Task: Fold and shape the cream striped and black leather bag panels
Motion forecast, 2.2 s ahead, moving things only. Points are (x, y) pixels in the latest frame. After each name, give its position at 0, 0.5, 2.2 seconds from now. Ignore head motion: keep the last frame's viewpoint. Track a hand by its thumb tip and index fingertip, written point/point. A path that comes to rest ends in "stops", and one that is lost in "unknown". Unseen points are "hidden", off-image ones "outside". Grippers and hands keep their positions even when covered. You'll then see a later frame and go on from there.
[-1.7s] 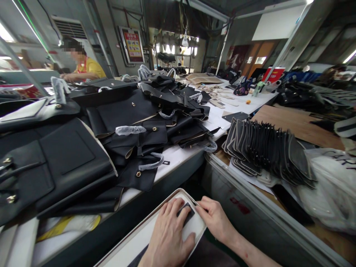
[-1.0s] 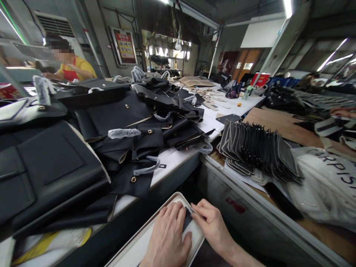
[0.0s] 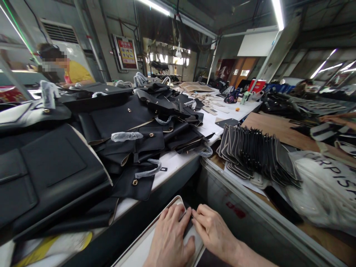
black leather bag with cream striped panel: (159, 243) (162, 244) (164, 232)
right hand: (195, 218)/(192, 225) (191, 218)/(191, 208) (190, 224)/(182, 217)

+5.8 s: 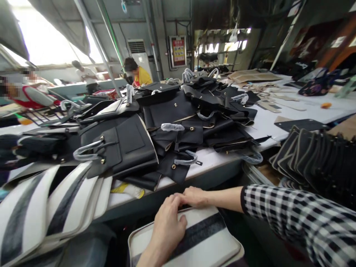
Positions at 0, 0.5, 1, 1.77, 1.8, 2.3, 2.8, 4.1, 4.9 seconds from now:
black leather bag with cream striped panel: (186, 237) (186, 242) (181, 244) (176, 251) (175, 250) (168, 255) (162, 258) (177, 240) (180, 238)
left hand: (179, 219)/(186, 207) (172, 219)/(174, 215) (157, 225)/(157, 223) (147, 235)/(149, 229) (146, 235)/(147, 230) (142, 239)/(143, 235) (135, 242)/(137, 238) (149, 228)/(145, 228) (153, 226)/(150, 224)
right hand: (180, 204)/(176, 200) (178, 206)/(178, 209) (174, 210)/(177, 215) (164, 220)/(164, 224) (163, 220)/(162, 223) (148, 229)/(149, 235) (135, 236)/(147, 244) (161, 218)/(159, 218) (180, 210)/(172, 207)

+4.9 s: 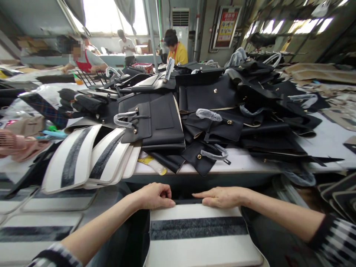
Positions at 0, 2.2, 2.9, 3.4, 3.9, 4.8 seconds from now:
black leather bag with cream striped panel: (199, 228) (203, 232) (195, 232) (199, 236) (199, 234) (197, 228)
left hand: (174, 206)/(170, 201) (239, 256)/(234, 266) (239, 256)/(235, 264) (241, 258)/(236, 265) (238, 256)/(236, 264) (240, 261)/outside

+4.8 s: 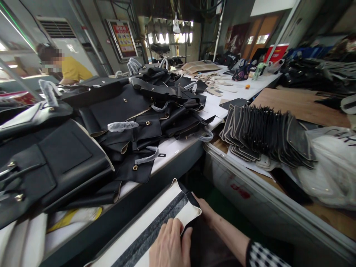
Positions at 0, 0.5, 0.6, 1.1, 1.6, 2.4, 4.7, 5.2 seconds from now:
black leather bag with cream striped panel: (149, 236) (157, 223) (157, 222) (142, 234) (141, 240) (140, 241) (155, 222) (144, 236)
left hand: (184, 227)/(183, 236) (176, 226)/(179, 227) (176, 226)/(180, 226) (177, 219)/(179, 225) (182, 212)/(184, 217) (181, 213)/(187, 212) (191, 215)/(194, 200) (200, 222)/(195, 203)
right hand: (193, 191)/(190, 205) (185, 180)/(187, 190) (189, 181)/(192, 189) (195, 203)/(196, 212) (196, 199)/(196, 208) (195, 196)/(194, 205) unknown

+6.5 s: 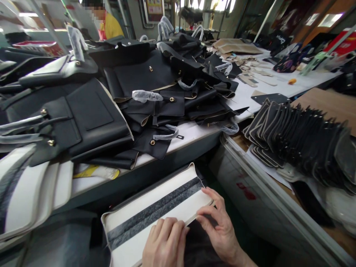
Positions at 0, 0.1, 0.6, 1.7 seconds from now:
left hand: (183, 230)/(185, 231) (182, 228)/(184, 232) (182, 218)/(181, 226) (151, 254)/(153, 254)
right hand: (200, 214)/(199, 216) (199, 214)/(198, 216) (198, 208)/(199, 211) (182, 247)/(174, 237)

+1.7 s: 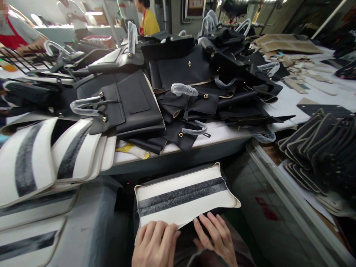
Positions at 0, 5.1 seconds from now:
right hand: (198, 236)/(193, 224) (177, 134)/(176, 137)

